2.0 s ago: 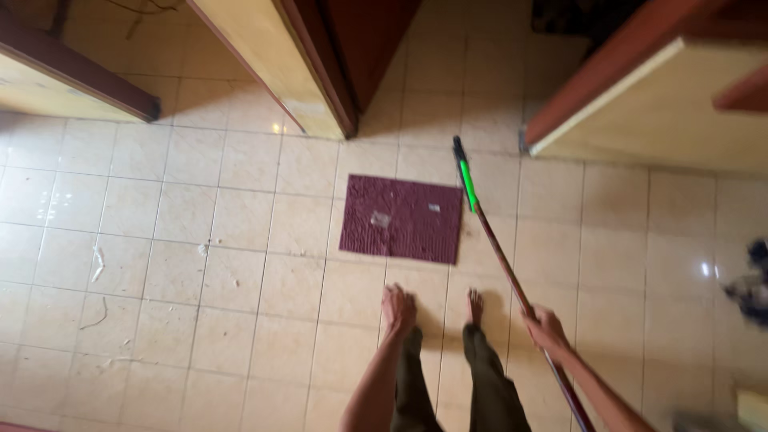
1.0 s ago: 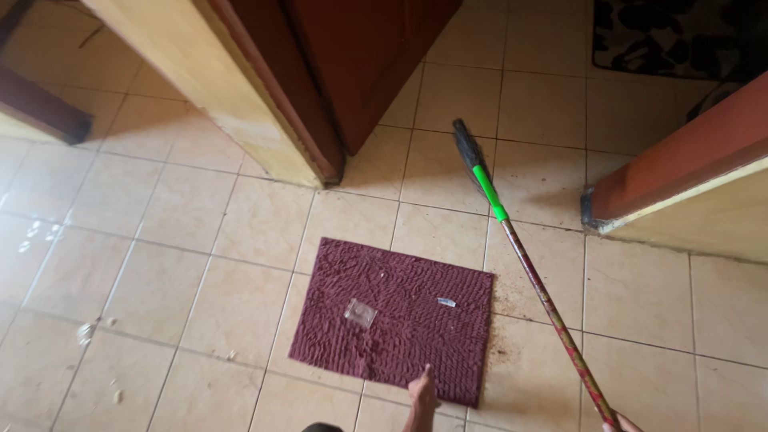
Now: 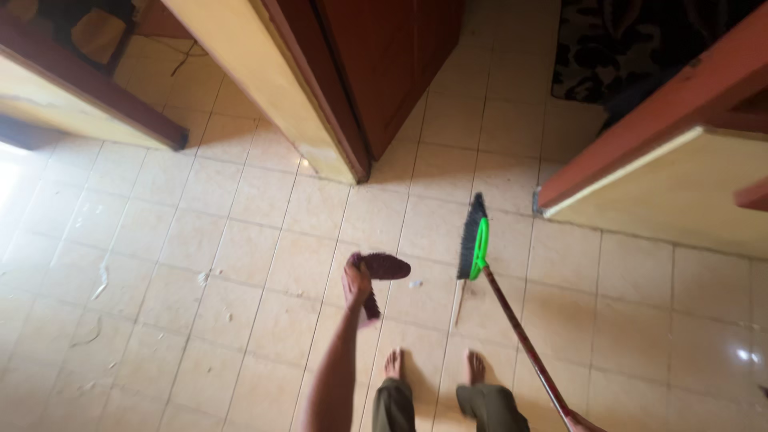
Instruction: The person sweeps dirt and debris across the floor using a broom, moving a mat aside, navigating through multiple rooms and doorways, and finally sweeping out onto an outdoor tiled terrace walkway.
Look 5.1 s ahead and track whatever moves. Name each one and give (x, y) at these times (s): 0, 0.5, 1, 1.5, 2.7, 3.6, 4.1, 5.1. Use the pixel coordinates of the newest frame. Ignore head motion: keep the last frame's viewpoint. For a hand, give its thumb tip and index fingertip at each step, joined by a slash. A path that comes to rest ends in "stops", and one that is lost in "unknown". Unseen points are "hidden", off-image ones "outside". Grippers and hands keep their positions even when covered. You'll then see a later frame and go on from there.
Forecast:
purple floor mat: (377, 276) (332, 281) (250, 330) (296, 343) (260, 341) (303, 357) (250, 364) outside
green-headed broom with red handle: (514, 322) (462, 371) (535, 385) (430, 418) (506, 408) outside (520, 426) outside
left hand: (362, 263)/(355, 257) (364, 289)/(360, 273) (234, 292)/(237, 285) (288, 313)/(283, 302) (229, 325)/(231, 339) (368, 368)/(359, 367) (219, 348)/(227, 353) (256, 430)/(263, 429)
right hand: (559, 411)/(558, 395) outside outside outside outside outside outside outside

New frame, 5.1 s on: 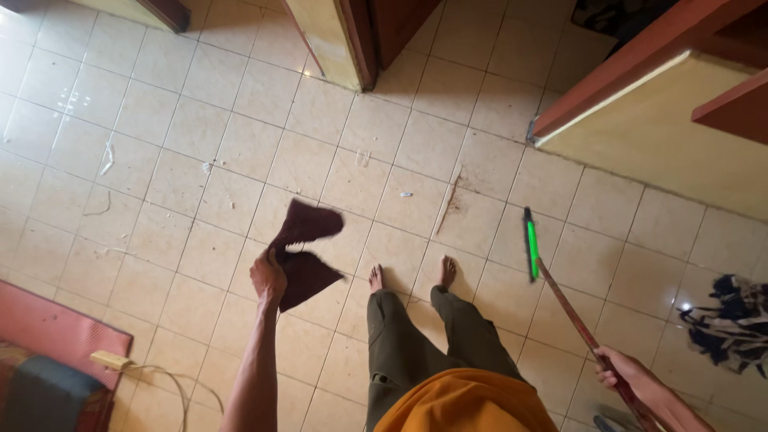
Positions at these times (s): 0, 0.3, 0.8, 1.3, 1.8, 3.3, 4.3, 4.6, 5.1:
purple floor mat: (302, 254) (288, 278) (274, 314) (266, 335) (276, 339) (356, 269) (380, 252) (380, 213) (368, 165)
green-headed broom with red handle: (574, 314) (552, 323) (358, 290) (398, 322) (429, 322) (527, 240) (589, 200) (504, 166) (479, 120)
left hand: (271, 245)/(275, 249) (257, 258)/(261, 261) (242, 304)/(245, 312) (244, 328)/(249, 337) (253, 340)/(258, 346) (329, 273)/(331, 281) (359, 241)/(359, 251) (355, 211)/(353, 222) (346, 159)/(348, 172)
right hand: (600, 352)/(600, 363) (550, 324)/(553, 335) (362, 292)/(363, 300) (425, 348)/(420, 351) (424, 327)/(418, 326) (510, 254)/(515, 255) (583, 212)/(582, 213) (499, 176)/(503, 177) (489, 131)/(481, 130)

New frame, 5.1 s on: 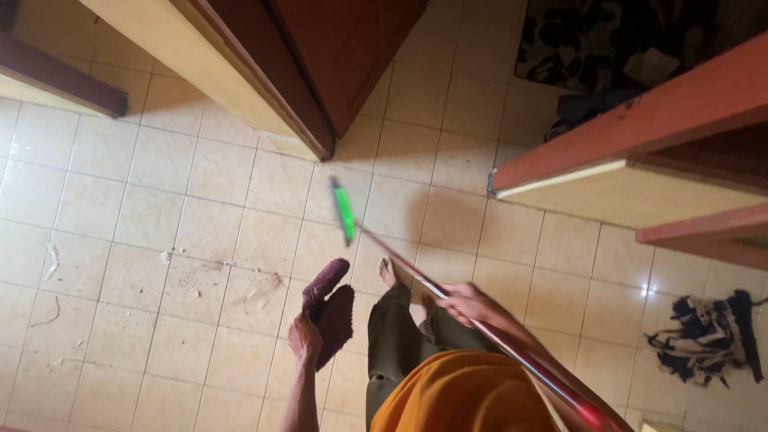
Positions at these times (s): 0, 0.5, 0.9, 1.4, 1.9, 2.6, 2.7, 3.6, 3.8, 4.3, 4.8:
purple floor mat: (329, 312) (324, 317) (339, 331) (344, 308) (343, 297) (343, 326) (334, 319) (303, 311) (318, 321) (358, 329) (388, 264)
green-headed broom with red handle: (432, 286) (483, 220) (371, 222) (454, 162) (356, 192) (386, 184) (350, 188) (293, 181) (226, 179) (224, 170) (247, 193)
left hand: (306, 313)/(309, 321) (301, 322)/(306, 331) (307, 333)/(313, 342) (312, 313)/(321, 323) (311, 310)/(319, 318) (301, 331)/(313, 337) (292, 330)/(304, 337) (263, 331)/(278, 336) (277, 354)/(293, 356) (332, 343)/(345, 342) (377, 297)/(388, 294)
right hand: (443, 303)/(436, 293) (471, 225)/(476, 230) (373, 230)/(375, 232) (461, 173)/(458, 175) (362, 200)/(365, 200) (385, 188)/(391, 190) (352, 196)/(363, 197) (287, 177)/(290, 177) (227, 179)/(230, 174) (239, 164)/(242, 168) (252, 181)/(255, 184)

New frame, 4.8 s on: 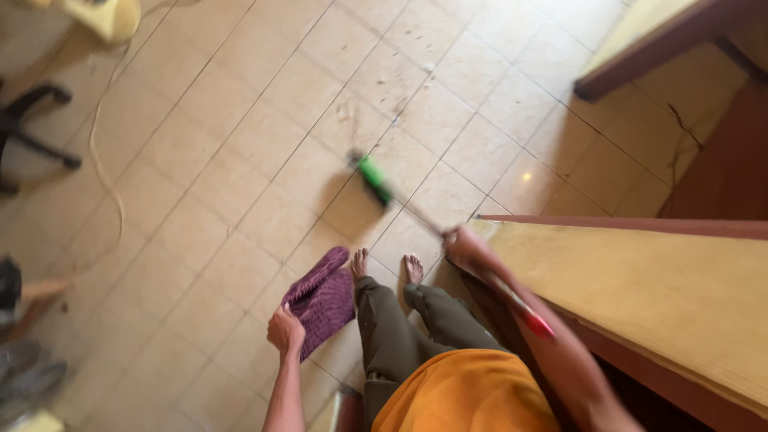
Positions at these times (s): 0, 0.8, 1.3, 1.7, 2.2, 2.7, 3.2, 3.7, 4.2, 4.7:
purple floor mat: (319, 300) (301, 326) (345, 303) stops
green-headed broom with red handle: (437, 233) (449, 241) (424, 275) (423, 298) (424, 311) (407, 389) outside outside outside (319, 361)
left hand: (286, 304)/(285, 312) (264, 413)/(277, 404) (367, 372)/(371, 375) outside outside outside/(328, 422) outside outside (353, 427)/outside (353, 340)/(350, 341)
right hand: (445, 246)/(442, 242) (453, 260)/(460, 243) (430, 294)/(432, 270) (438, 326)/(439, 298) (439, 333)/(441, 311) (416, 404)/(412, 378) outside outside outside (338, 384)/(341, 370)

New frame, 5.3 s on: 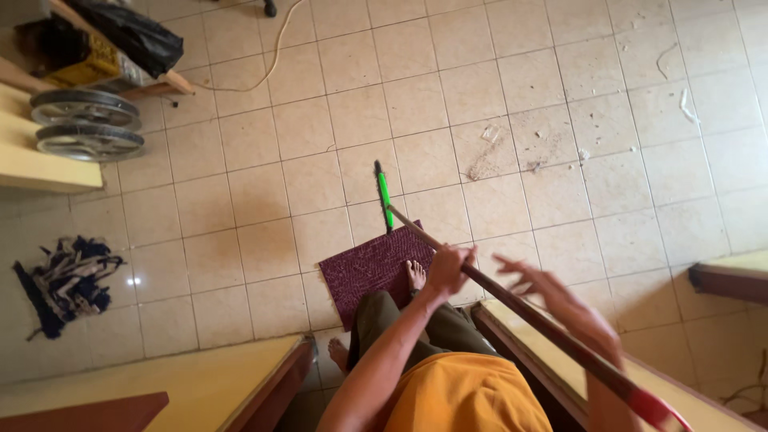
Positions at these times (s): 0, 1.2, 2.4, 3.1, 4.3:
green-headed broom with red handle: (468, 270) (541, 110) (667, 61) (738, 86) (752, 154)
left hand: (476, 248)/(466, 273) (554, 152)/(534, 163) (651, 98)/(628, 111) (711, 115)/(689, 127) (656, 195)/(654, 196)
right hand: (527, 270)/(502, 266) (561, 131)/(565, 140) (724, 57)/(724, 69) outside outside

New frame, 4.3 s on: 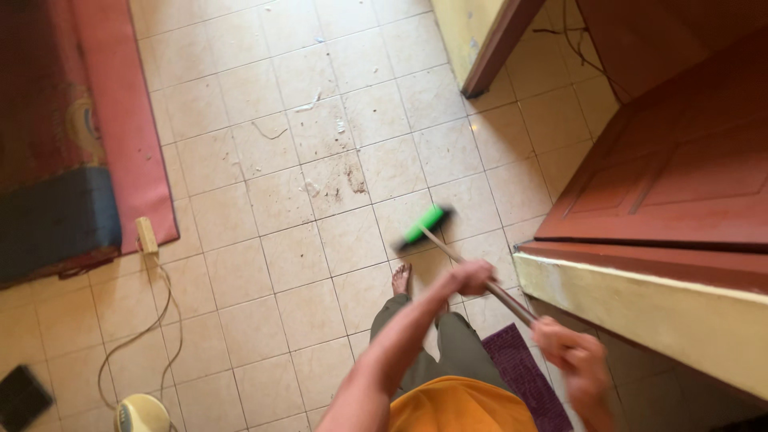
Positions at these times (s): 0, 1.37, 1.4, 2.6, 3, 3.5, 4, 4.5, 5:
green-headed broom with red handle: (475, 274) (511, 197) (509, 189) (555, 85) (617, 132) (720, 39) (663, 90) (722, 18) (648, 18)
left hand: (486, 289)/(486, 287) (517, 224)/(502, 226) (519, 219)/(504, 221) (562, 133)/(546, 137) (648, 148)/(633, 154) (681, 92)/(700, 77) (684, 66)/(705, 50) (641, 47)/(648, 38) (584, 52)/(588, 48)
right hand: (567, 351)/(566, 361) (592, 240)/(581, 273) (598, 238)/(587, 270) (696, 111)/(677, 146) (736, 115)/(692, 129) (710, 78)/(693, 86) (658, 114)/(658, 113) (709, 57)/(723, 41) (648, 50)/(651, 39)

